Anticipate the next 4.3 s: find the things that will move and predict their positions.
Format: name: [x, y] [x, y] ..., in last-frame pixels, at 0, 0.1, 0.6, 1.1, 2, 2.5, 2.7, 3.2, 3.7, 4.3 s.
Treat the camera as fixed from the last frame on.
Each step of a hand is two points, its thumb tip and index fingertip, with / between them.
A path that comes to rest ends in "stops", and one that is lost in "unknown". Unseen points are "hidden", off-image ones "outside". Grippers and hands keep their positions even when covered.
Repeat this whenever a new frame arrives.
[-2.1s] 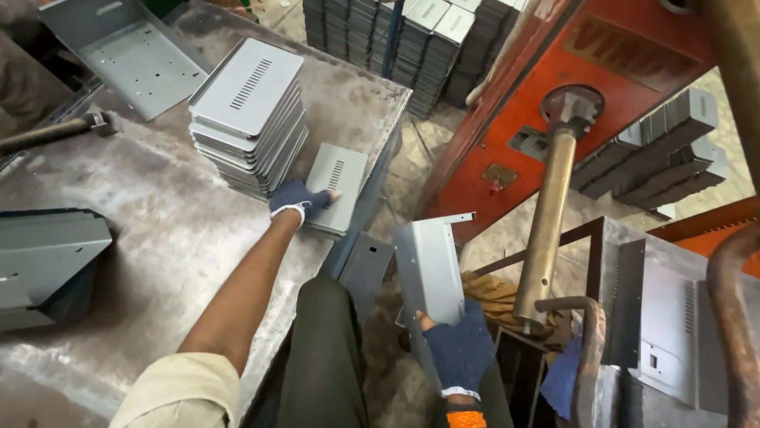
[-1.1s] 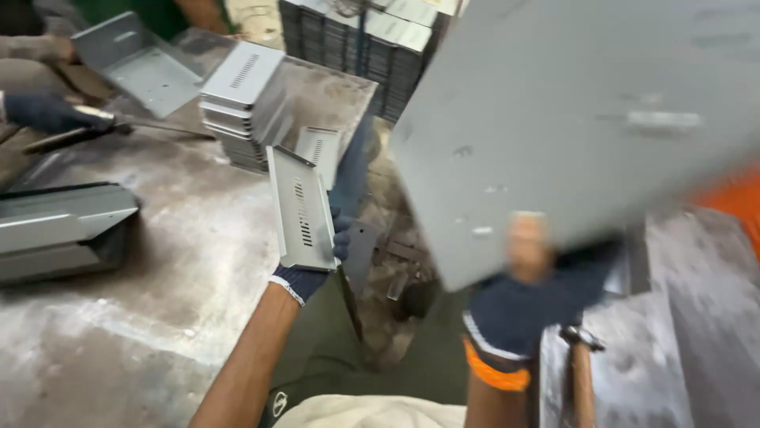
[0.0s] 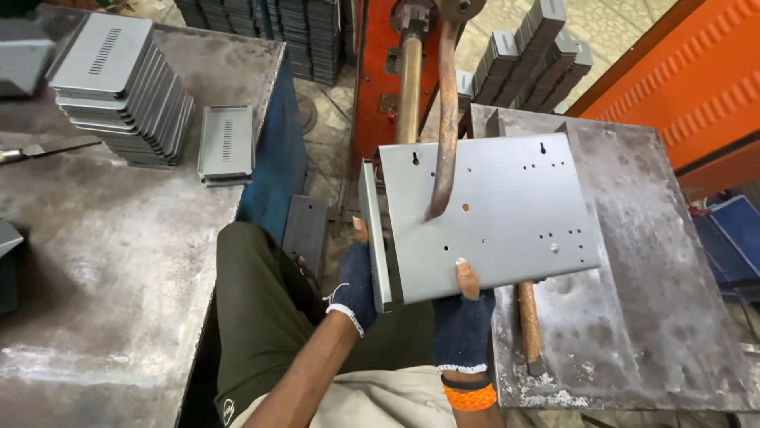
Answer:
small grey vented metal plate: [375, 238] [377, 238] [379, 223] [379, 203] [389, 167] [392, 170] [391, 177] [442, 259] [448, 246] [459, 248]
grey sheet-metal chassis with holes: [487, 216] [486, 216] [484, 208] [486, 178] [489, 147] [488, 153] [492, 154] [488, 177] [486, 159] [489, 154]
left hand: [351, 223]/[381, 248] [356, 222]/[384, 234] [377, 204]/[384, 219] [415, 272]/[368, 200] [422, 237]/[374, 157] [423, 244]/[381, 156] [417, 237]/[376, 162] [386, 197]/[402, 164] [390, 188]/[410, 176] [397, 191]/[415, 184]
right hand: [464, 272]/[463, 252] [463, 270]/[461, 251] [464, 270]/[464, 252] [471, 215]/[487, 213] [476, 184]/[475, 182] [474, 208]/[474, 198] [481, 202]/[480, 193] [520, 233]/[508, 232] [530, 200]/[521, 195] [535, 205]/[524, 200]

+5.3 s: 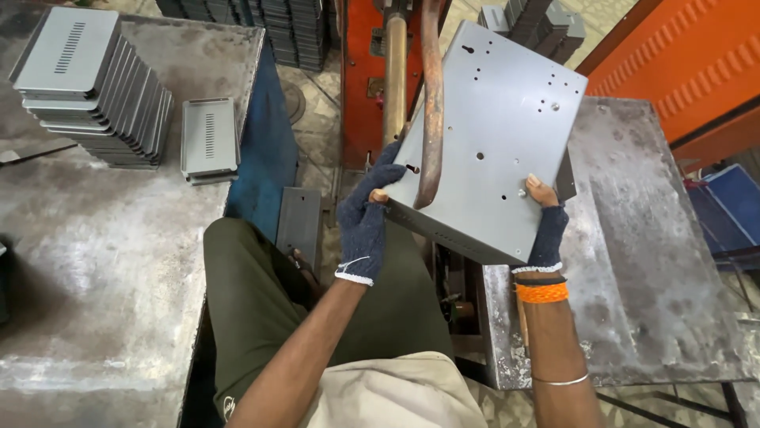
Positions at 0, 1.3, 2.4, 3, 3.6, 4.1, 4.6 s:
small grey vented metal plate: [449, 240] [478, 239] [400, 223] [382, 208] [384, 211] [384, 199] [384, 260]
grey sheet-metal chassis with holes: [489, 143] [485, 137] [426, 125] [408, 107] [427, 229] [456, 193] [450, 220]
ball-peen hammer with wooden handle: [522, 321] [522, 321] [522, 321] [522, 321] [522, 321] [529, 295] [534, 278]
left hand: [390, 180]/[404, 167] [441, 228]/[406, 167] [352, 211]/[330, 166] [332, 192]/[312, 155] [404, 180]/[370, 162] [402, 180]/[385, 152] [405, 214]/[377, 205]
right hand: [536, 194]/[529, 182] [543, 165]/[531, 161] [477, 167]/[465, 163] [464, 150]/[456, 139] [473, 204]/[497, 182] [442, 142]/[458, 174] [532, 265]/[541, 266]

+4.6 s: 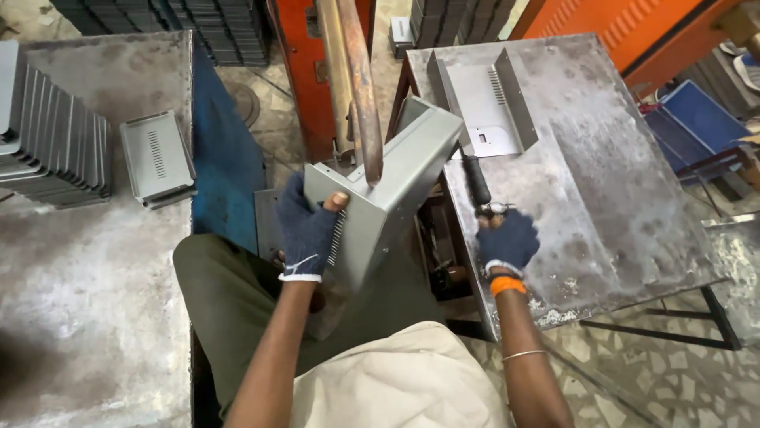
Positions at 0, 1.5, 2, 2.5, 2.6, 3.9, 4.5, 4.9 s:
small grey vented metal plate: [342, 238] [346, 241] [356, 235] [318, 201] [319, 206] [327, 208] [328, 208] [322, 207]
grey sheet-metal chassis with holes: [398, 184] [384, 180] [410, 173] [383, 151] [380, 154] [381, 157] [379, 153] [375, 151]
ball-peen hammer with wooden handle: [496, 226] [440, 261] [477, 257] [470, 259] [470, 263] [468, 281] [467, 269] [446, 282]
left hand: [352, 188]/[324, 185] [336, 220]/[329, 245] [330, 214]/[348, 240] [279, 169]/[318, 191] [276, 188]/[318, 191] [292, 187]/[326, 200] [293, 189]/[328, 200] [285, 225]/[315, 197]
right hand: [493, 214]/[502, 213] [425, 244]/[425, 226] [446, 251]/[462, 236] [445, 261]/[459, 251] [444, 271]/[458, 261] [449, 272]/[455, 268] [449, 258]/[457, 256] [427, 269]/[432, 273]

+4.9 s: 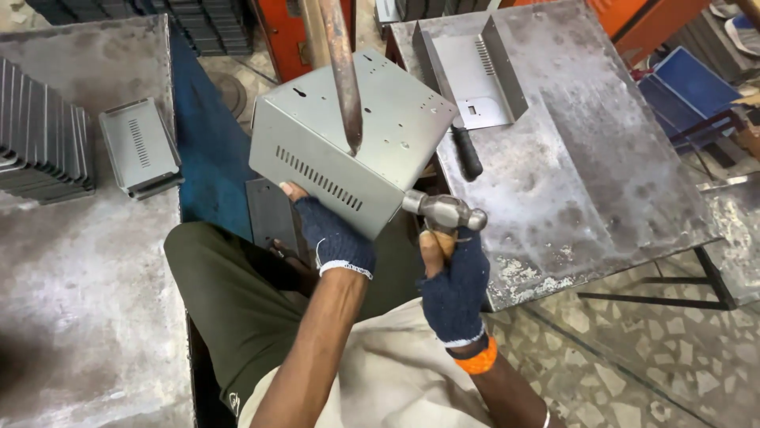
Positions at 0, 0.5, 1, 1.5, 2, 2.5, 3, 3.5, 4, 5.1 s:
small grey vented metal plate: [318, 178] [318, 180] [317, 175] [312, 160] [310, 175] [332, 141] [332, 146] [333, 146] [332, 147] [334, 154]
grey sheet-metal chassis with holes: [368, 119] [371, 121] [377, 120] [378, 129] [383, 191] [431, 125] stops
ball-peen hammer with wooden handle: [444, 241] [439, 244] [471, 218] [505, 212] [496, 231] stops
left hand: [283, 195]/[312, 171] [285, 200]/[312, 176] [281, 192]/[303, 173] [286, 138]/[310, 156] [293, 144]/[298, 160] [357, 160]/[327, 93] [351, 158]/[325, 103] [349, 163]/[326, 106] [351, 163]/[327, 106] [350, 168]/[323, 114]
right hand: [425, 229]/[430, 234] [418, 236]/[425, 228] [444, 212]/[463, 202] [493, 199]/[500, 173] [379, 115]/[382, 127] [384, 89]/[408, 118] [391, 97]/[411, 107] [396, 95]/[417, 109] [393, 97]/[411, 105] [394, 103]/[417, 114]

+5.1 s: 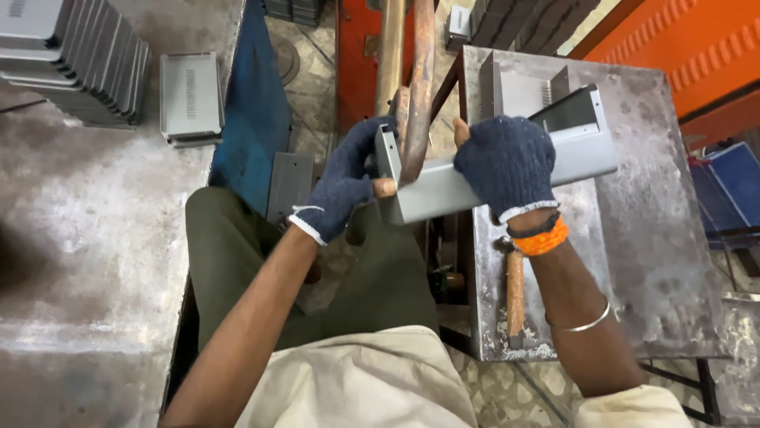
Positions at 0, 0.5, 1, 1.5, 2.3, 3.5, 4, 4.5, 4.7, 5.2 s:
small grey vented metal plate: [387, 166] [376, 140] [369, 148] [360, 171] [394, 257] [433, 94] [436, 112] [448, 126] [452, 141] [449, 134]
grey sheet-metal chassis with holes: [499, 166] [490, 138] [474, 131] [478, 172] [384, 331] [306, 55] [314, 76] [308, 85] [319, 97] [322, 88]
left hand: [401, 189]/[391, 124] [405, 160]/[389, 103] [336, 115]/[390, 121] [361, 111]/[391, 101] [315, 180]/[313, 219] [373, 102]/[354, 99] [373, 107]/[358, 101] [384, 114]/[370, 114] [384, 105]/[368, 103] [396, 106]/[380, 97]
right hand: [463, 133]/[482, 150] [464, 112]/[476, 127] [455, 117]/[471, 130] [454, 117]/[473, 141] [471, 211]/[468, 217] [403, 172]/[425, 116] [401, 181]/[425, 122] [408, 168]/[430, 117] [439, 144]/[432, 117] [445, 141]/[441, 118]

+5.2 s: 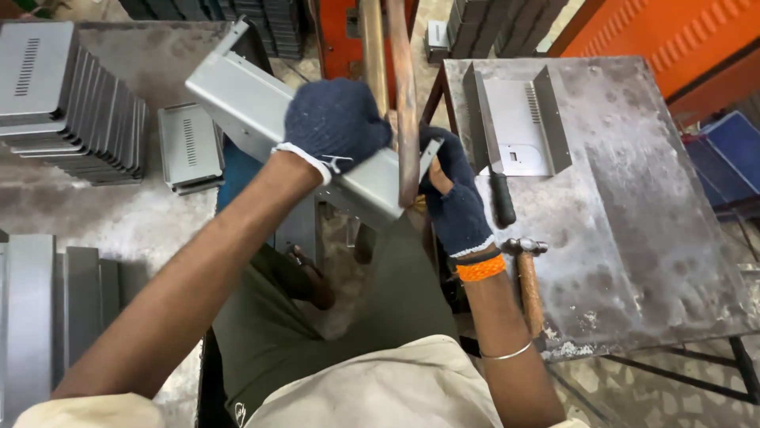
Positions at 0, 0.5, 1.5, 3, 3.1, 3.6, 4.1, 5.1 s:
small grey vented metal plate: [427, 157] [424, 150] [580, 393] [598, 275] [600, 275] [561, 261] stops
grey sheet-metal chassis with holes: [303, 133] [303, 116] hidden [696, 280] [698, 282] [596, 255] stops
grey sheet-metal chassis: [26, 321] [26, 321] [26, 321] [26, 321] [26, 321] [26, 321] outside [116, 186]
left hand: [381, 128]/[365, 121] [382, 133]/[365, 130] [417, 267]/[387, 303] [593, 353]/[583, 337] [583, 347]/[572, 334] [400, 238]/[403, 231] [31, 266]/outside [189, 239]/[194, 197]
right hand: [433, 156]/[426, 134] [419, 167]/[420, 143] [518, 318]/[465, 232] [600, 265]/[614, 263] [604, 264]/[618, 263] [401, 237]/[402, 232] [265, 239]/[261, 240] [212, 237]/[168, 149]

